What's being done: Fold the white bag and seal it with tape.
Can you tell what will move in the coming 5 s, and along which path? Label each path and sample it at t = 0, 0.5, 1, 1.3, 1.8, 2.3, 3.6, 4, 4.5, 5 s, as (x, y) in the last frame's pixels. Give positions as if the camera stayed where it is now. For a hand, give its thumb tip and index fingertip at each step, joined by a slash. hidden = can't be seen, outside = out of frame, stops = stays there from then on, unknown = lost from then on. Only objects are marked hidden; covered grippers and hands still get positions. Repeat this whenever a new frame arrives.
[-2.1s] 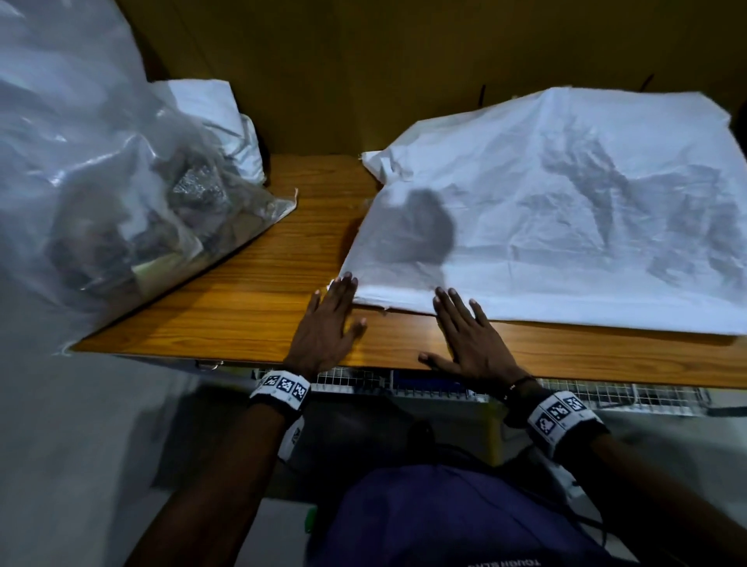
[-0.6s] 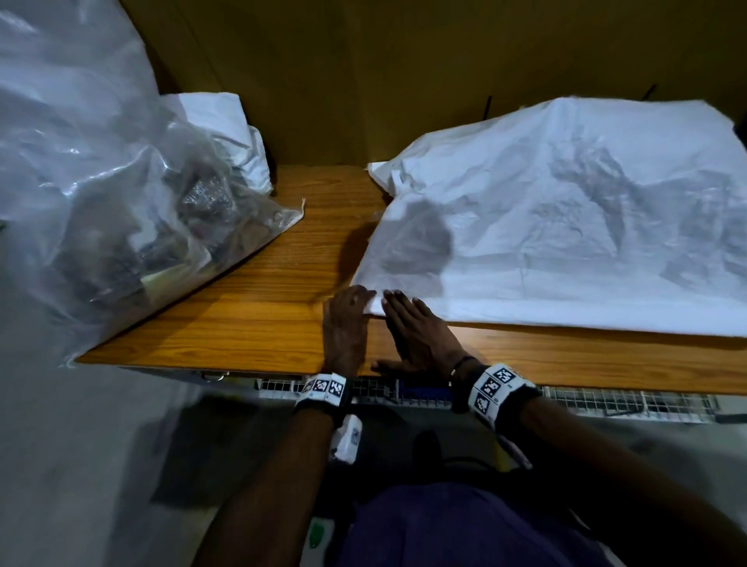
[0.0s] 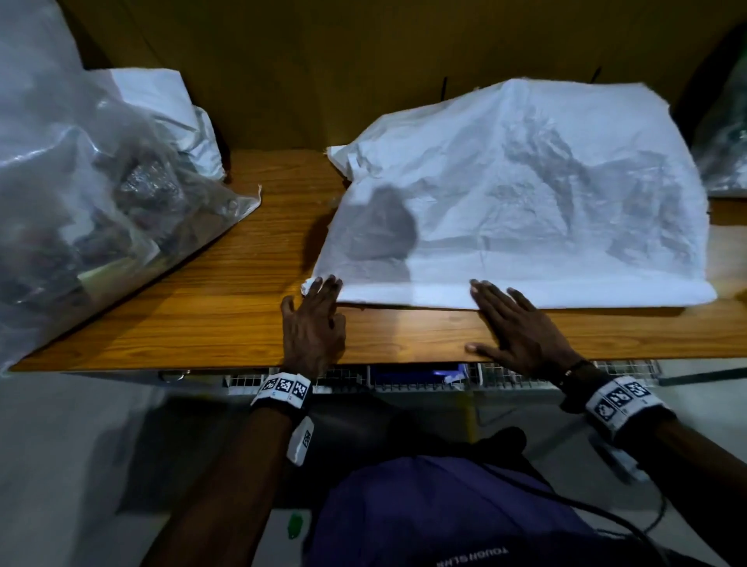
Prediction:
white woven bag: (517, 199) (508, 198) (499, 199) stops
green tape roll: hidden outside outside outside outside outside outside outside (734, 181) (700, 207)
yellow-handled scissors: hidden outside outside outside outside outside outside outside (636, 281) (594, 296)
left hand: (338, 313)/(338, 282) (443, 319)/(451, 292) (490, 317)/(483, 288) (612, 321)/(616, 300) (641, 312)/(614, 294) (641, 316)/(617, 302) (650, 317)/(617, 300) (651, 312)/(620, 284) (677, 283)/(618, 273) (627, 309)/(604, 312)
right hand: (470, 344)/(476, 288) (505, 341)/(511, 288) (633, 336)/(642, 286) (664, 324)/(656, 286) outside outside outside outside outside outside/(729, 170)

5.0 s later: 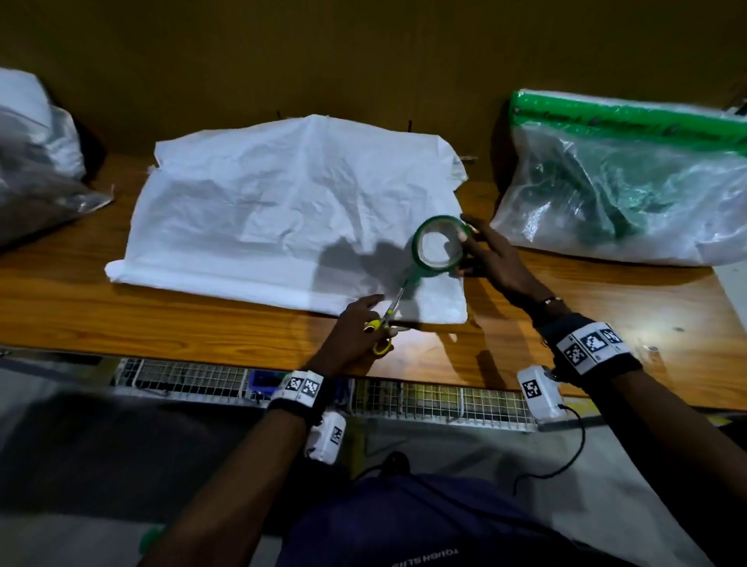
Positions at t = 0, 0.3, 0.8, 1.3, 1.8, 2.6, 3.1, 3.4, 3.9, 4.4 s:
green tape roll: (441, 246) (421, 275) (402, 294) (386, 305) (355, 294) (198, 275) (172, 282) (167, 282) (162, 286) (160, 292)
yellow-handled scissors: (386, 320) (350, 320) (334, 319) (255, 332) (238, 340) stops
left hand: (393, 333)/(379, 334) (356, 331)/(342, 328) (330, 329)/(327, 325) (244, 338)/(251, 330) (175, 292)/(189, 275) (141, 288)/(147, 287) (139, 297)/(143, 303) (134, 297)/(151, 303) (142, 300)/(128, 293) (86, 291)/(90, 293)
right hand: (461, 234)/(461, 216) (440, 286)/(440, 263) (414, 315)/(427, 293) (401, 332)/(409, 309) (362, 308)/(383, 280) (203, 283)/(219, 265) (182, 296)/(187, 275) (177, 298)/(187, 270) (170, 306)/(182, 275) (172, 309)/(181, 275)

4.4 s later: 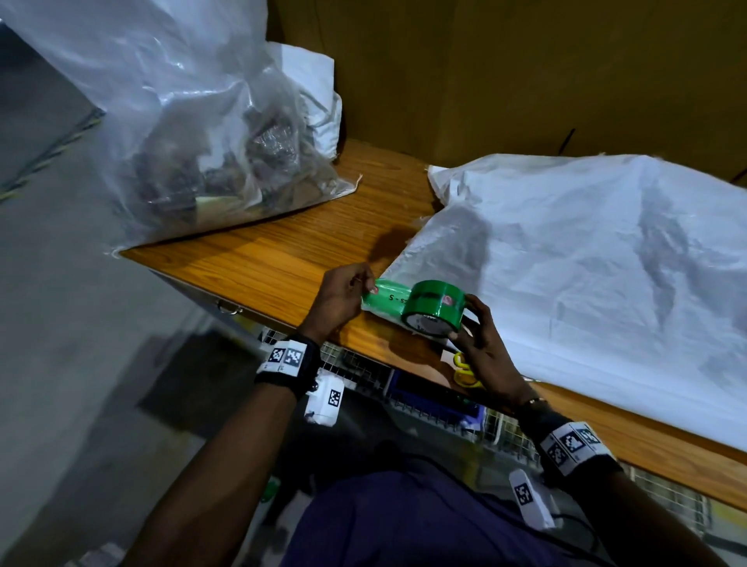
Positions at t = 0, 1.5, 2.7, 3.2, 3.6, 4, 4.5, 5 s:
green tape roll: (434, 309) (422, 312) (424, 315) (429, 314) (424, 306) (468, 322) (479, 327) (478, 325)
left hand: (357, 287)/(367, 291) (377, 298)/(365, 285) (373, 296)/(367, 291) (381, 311)/(391, 287) (406, 338)/(395, 288) (411, 335)/(398, 289) (429, 357)/(423, 308) (459, 364)/(446, 318)
right hand: (451, 332)/(460, 297) (430, 334)/(407, 295) (433, 347)/(423, 295) (432, 339)/(451, 293) (432, 327)/(453, 277) (477, 341)/(493, 288) (496, 352)/(487, 299) (485, 350)/(495, 305)

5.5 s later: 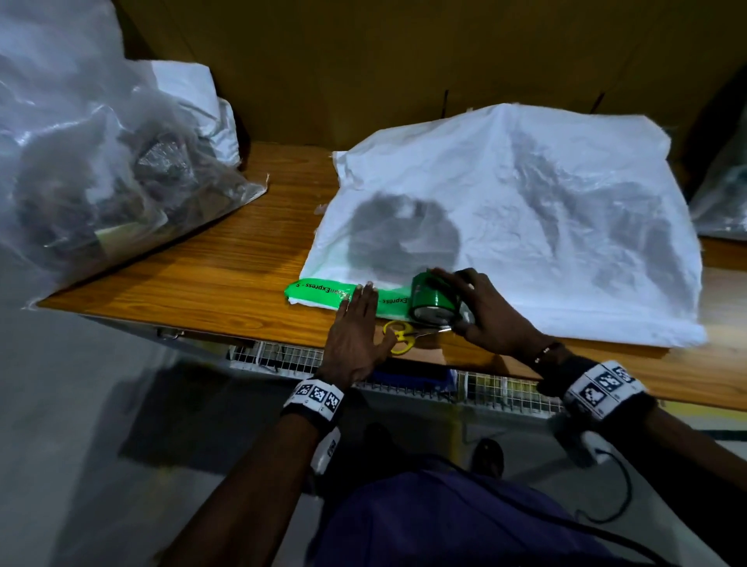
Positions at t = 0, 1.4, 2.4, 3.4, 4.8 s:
green tape roll: (434, 298) (506, 306) (514, 306) (543, 310) (586, 313)
left hand: (393, 330)/(378, 291) (458, 339)/(427, 295) (472, 334)/(441, 287) (524, 349)/(495, 296) (558, 343)/(529, 289)
right hand: (451, 319)/(437, 269) (517, 327)/(517, 278) (529, 334)/(541, 286) (558, 336)/(572, 291) (586, 339)/(604, 284)

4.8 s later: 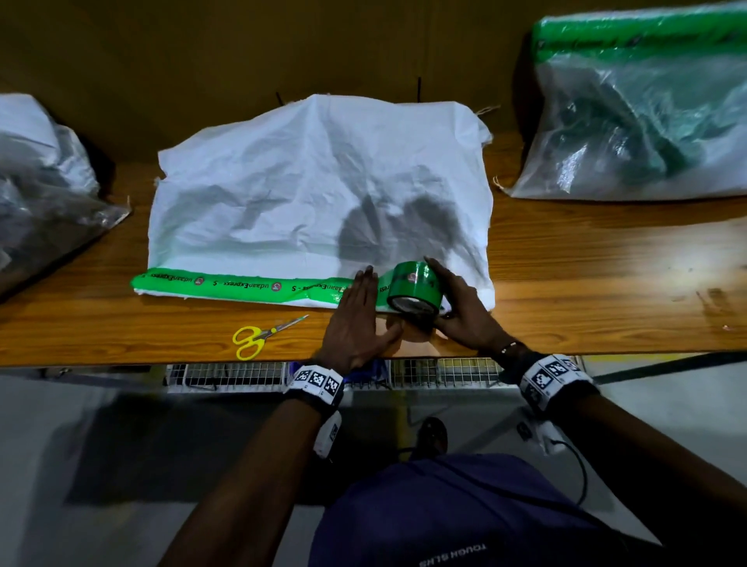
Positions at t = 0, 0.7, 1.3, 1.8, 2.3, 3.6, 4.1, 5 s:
green tape roll: (416, 289) (426, 283) (439, 289) (432, 287) (485, 287) (571, 279) (551, 282) (536, 290)
left hand: (399, 320)/(372, 273) (398, 313)/(369, 266) (397, 320)/(372, 270) (433, 322)/(403, 271) (441, 322)/(410, 271) (467, 328)/(443, 278) (470, 327)/(444, 277) (437, 328)/(431, 288)
right hand: (418, 313)/(427, 259) (431, 302)/(430, 255) (451, 304)/(436, 260) (440, 307)/(439, 261) (490, 307)/(484, 265) (571, 300)/(573, 251) (528, 303)/(551, 266) (451, 308)/(456, 287)

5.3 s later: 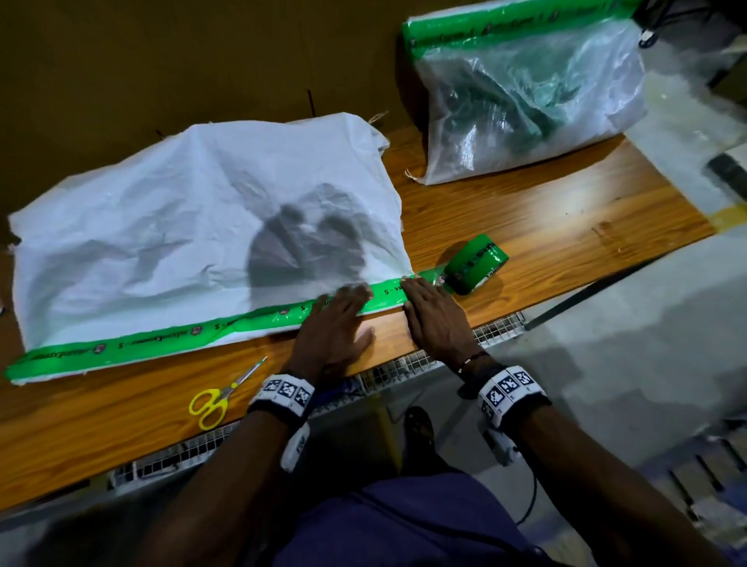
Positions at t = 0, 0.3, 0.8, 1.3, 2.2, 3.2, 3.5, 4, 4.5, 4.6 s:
left hand: (367, 331)/(364, 292) (349, 341)/(341, 297) (350, 340)/(339, 295) (324, 350)/(313, 303) (236, 376)/(238, 328) (204, 377)/(213, 341) (205, 378)/(216, 346) (199, 376)/(214, 350) (110, 388)/(118, 366) (89, 384)/(94, 360)
right hand: (408, 302)/(406, 283) (373, 307)/(368, 290) (397, 300)/(395, 284) (364, 318)/(357, 290) (341, 326)/(333, 302) (246, 338)/(247, 314) (229, 340)/(247, 317) (233, 334)/(247, 318) (220, 352)/(200, 321) (162, 367)/(145, 337)

